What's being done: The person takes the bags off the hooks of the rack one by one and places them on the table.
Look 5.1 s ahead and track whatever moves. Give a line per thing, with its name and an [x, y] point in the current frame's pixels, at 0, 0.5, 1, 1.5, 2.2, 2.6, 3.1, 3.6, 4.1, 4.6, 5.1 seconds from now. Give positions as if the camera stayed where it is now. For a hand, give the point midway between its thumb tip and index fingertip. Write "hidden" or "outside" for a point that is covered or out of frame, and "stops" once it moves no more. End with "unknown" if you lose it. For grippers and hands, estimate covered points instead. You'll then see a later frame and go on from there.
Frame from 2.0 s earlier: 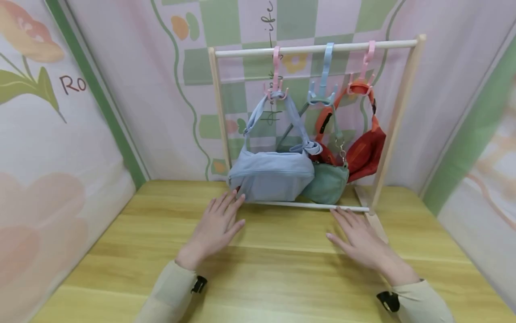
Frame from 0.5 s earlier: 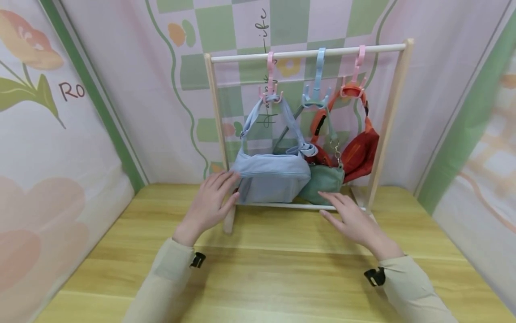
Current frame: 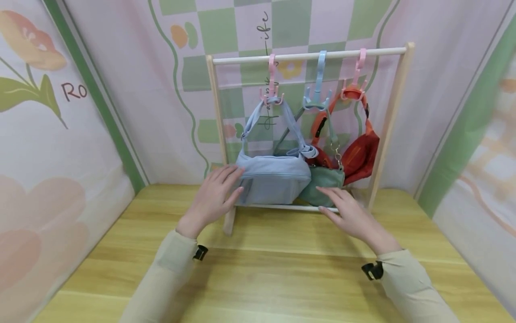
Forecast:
left hand: [254, 179] [254, 170] [254, 163] [253, 158] [255, 149] [256, 142] [258, 133] [257, 124] [259, 113] [261, 103] [263, 93]
right hand: [329, 198] [324, 191] [321, 182] [318, 173] [314, 164] [312, 159] [312, 153] [311, 146] [306, 139] [305, 133] [303, 128]

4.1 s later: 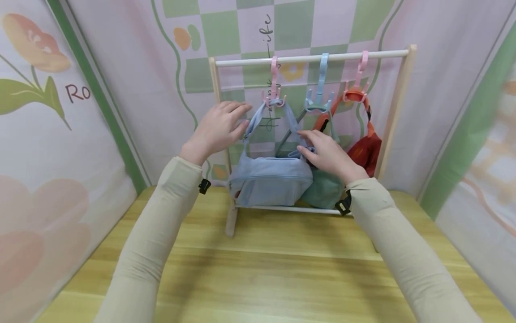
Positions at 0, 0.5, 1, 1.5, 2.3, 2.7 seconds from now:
left hand: [262, 115] [264, 105] [266, 95] [269, 84] [273, 72] [277, 67]
right hand: [308, 141] [307, 135] [305, 130] [304, 127] [304, 125] [304, 122]

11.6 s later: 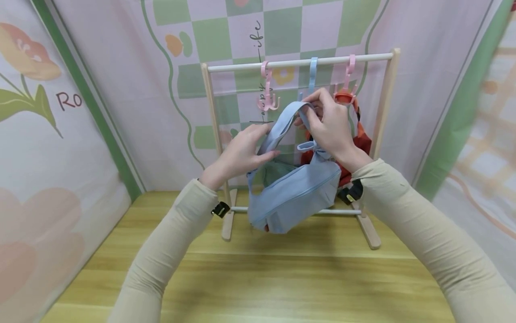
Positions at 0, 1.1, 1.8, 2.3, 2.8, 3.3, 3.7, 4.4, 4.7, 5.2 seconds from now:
light blue shoulder bag: [295, 195] [293, 198] [292, 200] [291, 202] [288, 203] [288, 208] [287, 211] [285, 212] [283, 214] [281, 213]
left hand: [289, 141] [279, 146] [273, 146] [267, 143] [262, 140] [255, 143] [253, 145] [252, 149] [253, 151] [250, 155]
right hand: [314, 104] [324, 111] [326, 115] [324, 127] [326, 138] [327, 147] [329, 152] [329, 158] [332, 158] [332, 161]

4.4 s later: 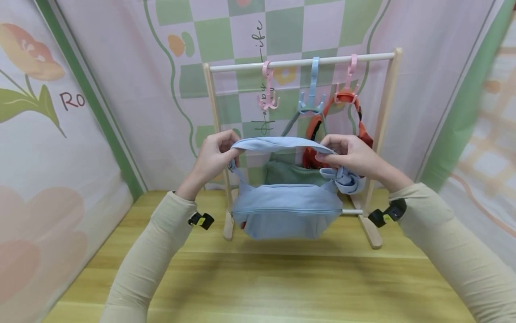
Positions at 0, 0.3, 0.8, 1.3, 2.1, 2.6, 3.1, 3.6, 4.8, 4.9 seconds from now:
light blue shoulder bag: [287, 211] [285, 213] [283, 213] [280, 211] [277, 207] [274, 213] [270, 215] [264, 217] [249, 230] [248, 230]
left hand: [254, 149] [254, 150] [252, 155] [251, 158] [249, 160] [248, 158] [242, 157] [236, 158] [222, 170] [221, 171]
right hand: [331, 157] [333, 157] [334, 161] [336, 161] [337, 159] [337, 161] [330, 164] [323, 167] [307, 184] [306, 185]

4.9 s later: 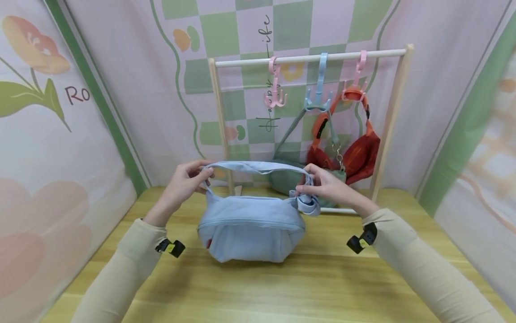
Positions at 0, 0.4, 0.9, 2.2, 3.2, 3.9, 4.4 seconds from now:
light blue shoulder bag: [252, 229] [248, 231] [241, 238] [245, 245] [238, 256] [231, 259] [225, 261]
left hand: [225, 168] [221, 172] [215, 176] [216, 189] [211, 197] [211, 200] [207, 203]
right hand: [312, 184] [306, 186] [301, 191] [296, 193] [290, 202] [285, 210] [279, 214]

